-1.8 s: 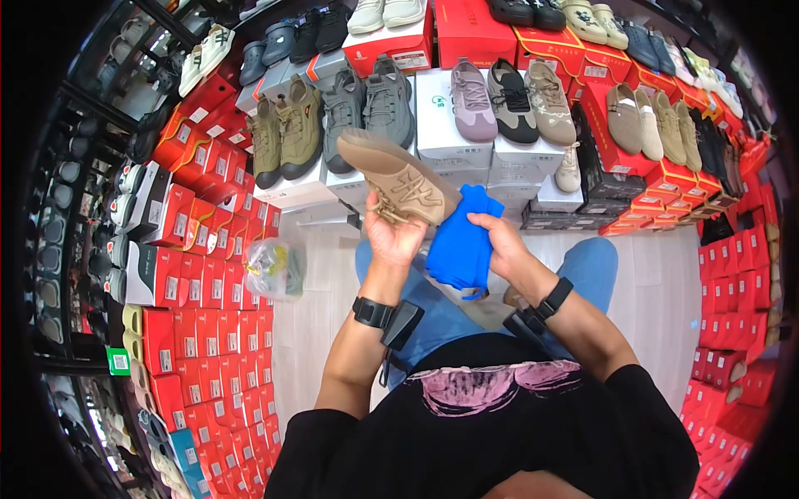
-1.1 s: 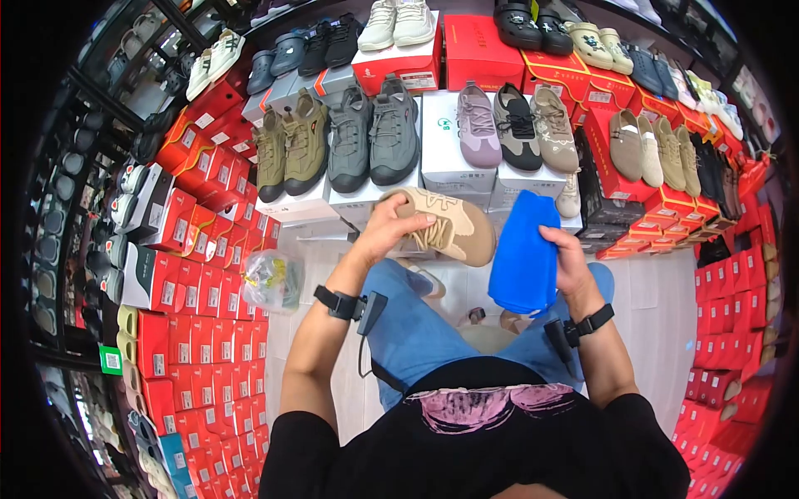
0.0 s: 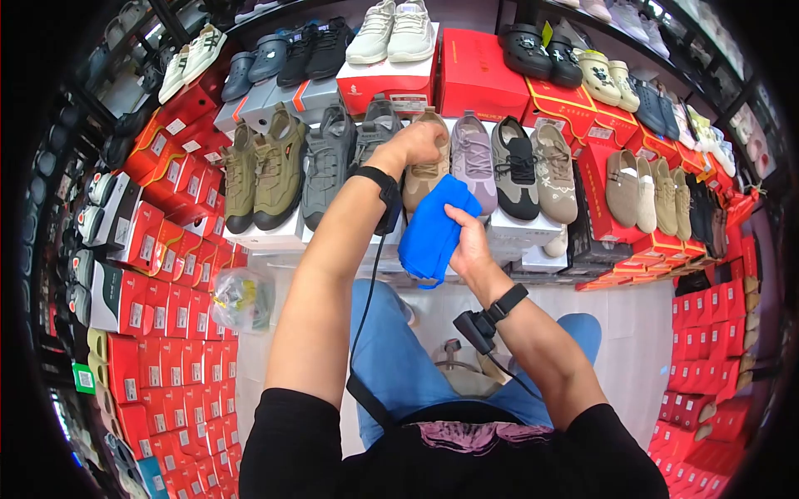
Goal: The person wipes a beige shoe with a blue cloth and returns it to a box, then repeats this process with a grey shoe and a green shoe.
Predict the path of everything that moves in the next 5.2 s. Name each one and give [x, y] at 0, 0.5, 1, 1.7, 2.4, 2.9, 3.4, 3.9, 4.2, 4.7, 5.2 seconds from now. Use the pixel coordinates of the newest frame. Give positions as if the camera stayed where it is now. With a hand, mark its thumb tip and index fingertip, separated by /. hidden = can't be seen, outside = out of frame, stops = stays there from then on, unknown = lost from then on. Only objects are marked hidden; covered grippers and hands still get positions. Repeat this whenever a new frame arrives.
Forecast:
blue cloth: [436, 230] [538, 286] [566, 323] [522, 317] [529, 304] [501, 280] [407, 269] [400, 233] [398, 242] [390, 290] [415, 290]
grey hiking shoe: [378, 125] [378, 125] [378, 125] [378, 125] [378, 125] [378, 125] [378, 125] [378, 125] [382, 166] [366, 219] [357, 239]
left hand: [438, 158]/[442, 138] [420, 293]/[422, 271] [399, 322]/[394, 315] [383, 327]/[376, 313] [356, 342]/[347, 332] [360, 343]/[351, 334] [346, 231]/[345, 228] [366, 141]/[359, 119] [389, 144]/[380, 124] [363, 207]/[356, 190] [349, 244]/[340, 235]
right hand: [446, 206]/[439, 199] [531, 285]/[527, 262] [560, 331]/[562, 309] [517, 326]/[509, 306] [516, 313]/[520, 291] [492, 294]/[502, 273] [419, 232]/[405, 234] [415, 207]/[402, 207] [414, 217]/[403, 216] [409, 263]/[398, 260] [409, 263]/[412, 255]

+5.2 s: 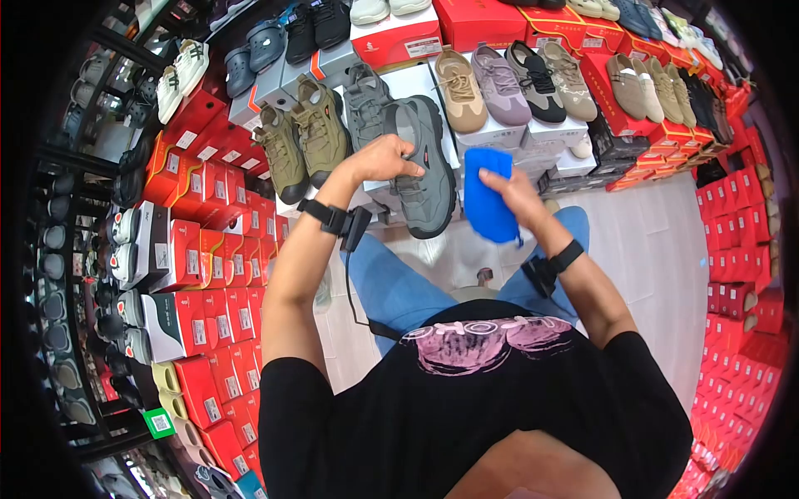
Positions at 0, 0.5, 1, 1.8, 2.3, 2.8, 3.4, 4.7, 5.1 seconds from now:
blue cloth: [489, 196] [432, 140] [506, 162] [429, 214] [411, 176] [419, 231] [402, 208] [489, 209] [459, 194]
grey hiking shoe: [422, 168] [450, 206] [421, 147] [416, 136] [383, 133] [352, 141] [417, 266] [396, 89] [426, 115]
left hand: [418, 172]/[406, 168] [440, 203]/[434, 200] [423, 146]/[418, 155] [368, 158]/[402, 145] [359, 173]/[380, 156] [326, 177]/[341, 152] [361, 258]/[378, 241] [371, 61]/[345, 68] [425, 98]/[418, 96]
right hand: [480, 172]/[477, 168] [442, 153]/[435, 123] [510, 181]/[513, 151] [439, 228]/[420, 201] [430, 192]/[412, 162] [423, 188]/[409, 198] [399, 220]/[392, 223] [512, 177]/[478, 167] [478, 161]/[460, 162]

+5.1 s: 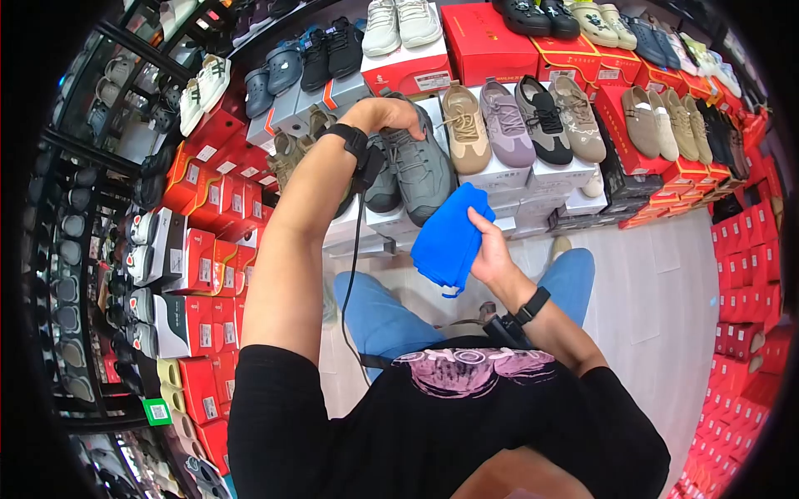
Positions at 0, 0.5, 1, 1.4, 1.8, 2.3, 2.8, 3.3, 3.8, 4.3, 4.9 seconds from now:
blue cloth: [451, 238] [445, 209] [415, 231] [395, 230] [425, 280] [430, 281] [373, 191] [420, 251] [414, 202] [394, 253] [405, 261]
grey hiking shoe: [418, 162] [421, 143] [408, 144] stops
grey hiking shoe: [381, 185] [381, 185] [381, 185] [354, 161] [356, 216] [365, 224] [383, 283] [334, 242] [366, 240] [333, 180] [337, 170]
left hand: [424, 139]/[420, 135] [427, 126]/[421, 115] [381, 100]/[371, 106] [377, 138]/[368, 131] [380, 200]/[371, 192] [382, 211]/[372, 201] [387, 274]/[375, 273] [356, 231]/[356, 229] [371, 214]/[380, 205] [315, 197]/[334, 177] [317, 187]/[335, 169]
right hand: [471, 207]/[455, 206] [457, 181]/[449, 180] [422, 205]/[415, 204] [401, 204]/[391, 205] [427, 256]/[418, 255] [428, 260]/[420, 258] [380, 206]/[381, 177] [433, 268]/[424, 239] [408, 224]/[389, 193] [400, 271]/[386, 244] [422, 223]/[397, 230]

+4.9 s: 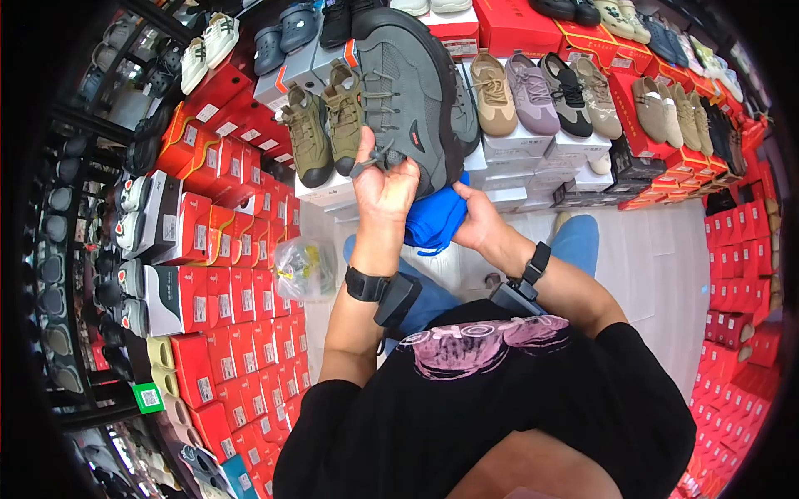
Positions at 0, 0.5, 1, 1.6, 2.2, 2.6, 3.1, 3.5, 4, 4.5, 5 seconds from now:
blue cloth: [436, 218] [477, 149] [486, 214] [451, 211] [420, 179] [402, 198] [385, 189] [422, 224] [440, 224] [401, 163] [441, 254]
grey hiking shoe: [407, 100] [459, 212] [434, 199] [407, 133] [400, 111] stops
olive green hiking shoe: [345, 116] [345, 116] [345, 116] [345, 116] [345, 116] [345, 116] [335, 125] [355, 169] [371, 184] [421, 252] [398, 240]
left hand: [356, 130]/[376, 113] [391, 201]/[409, 171] [396, 181]/[408, 163] [402, 112]/[402, 104] [404, 93]/[403, 79] [354, 75]/[345, 72] [345, 106]/[338, 105] [361, 145]/[353, 149] [371, 188]/[368, 183] [418, 259]/[401, 254] [402, 241]/[399, 241]
right hand: [455, 179]/[427, 185] [477, 152]/[450, 163] [492, 188]/[471, 184] [464, 180]/[445, 182] [429, 151]/[418, 152] [404, 170]/[395, 172] [387, 163]/[376, 167] [433, 191]/[419, 193] [447, 196]/[435, 199] [403, 180]/[400, 156] [452, 269]/[439, 243]

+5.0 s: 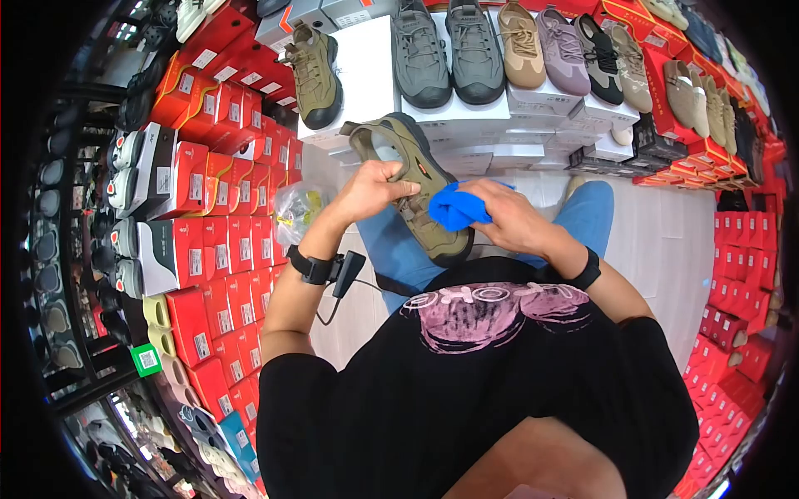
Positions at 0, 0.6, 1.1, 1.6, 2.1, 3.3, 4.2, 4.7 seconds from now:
blue cloth: [458, 207] [513, 109] [457, 168] [473, 78] [457, 185] [513, 187] [402, 135] [395, 112]
olive green hiking shoe: [416, 188] [446, 147] [455, 89] [439, 73] [367, 56] [426, 175] [365, 60] [361, 49]
left hand: [415, 190]/[411, 190] [439, 120]/[472, 116] [381, 110]/[429, 104] [380, 96]/[409, 77] [322, 81]/[344, 53] [401, 167]/[411, 152] [370, 55]/[360, 49] [375, 30]/[369, 27]
right hand: [469, 224]/[457, 195] [503, 130]/[510, 92] [458, 197]/[448, 164] [473, 93]/[486, 50] [454, 156]/[444, 155] [516, 163]/[492, 157] [405, 113]/[394, 111] [402, 92]/[394, 87]

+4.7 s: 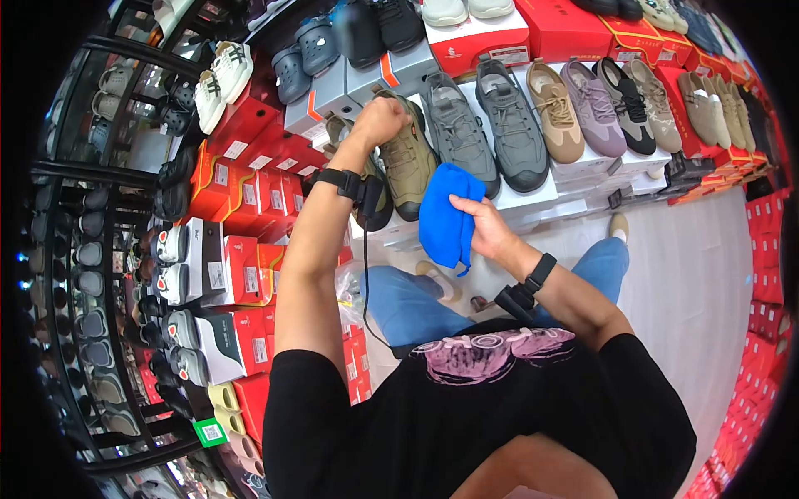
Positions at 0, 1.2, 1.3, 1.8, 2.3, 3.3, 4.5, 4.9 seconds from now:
blue cloth: [449, 217] [401, 282] [405, 283] [393, 230] [387, 270] [348, 239] [390, 262] [375, 239]
olive green hiking shoe: [406, 157] [369, 179] stops
olive green hiking shoe: [356, 168] [315, 257] [318, 261] [344, 304] [342, 301] [278, 260] [256, 302] [292, 324]
left hand: [409, 121]/[401, 116] [354, 199]/[341, 206] [359, 210]/[348, 212] [381, 278]/[379, 274] [387, 281]/[388, 277] [303, 247]/[327, 228] [284, 270]/[298, 250] [312, 272]/[336, 254]
right hand: [453, 197]/[443, 188] [398, 263]/[389, 258] [402, 264]/[393, 259] [379, 235]/[379, 213] [404, 276]/[386, 255] [362, 256]/[339, 236] [380, 240]/[374, 238] [376, 262]/[365, 257]

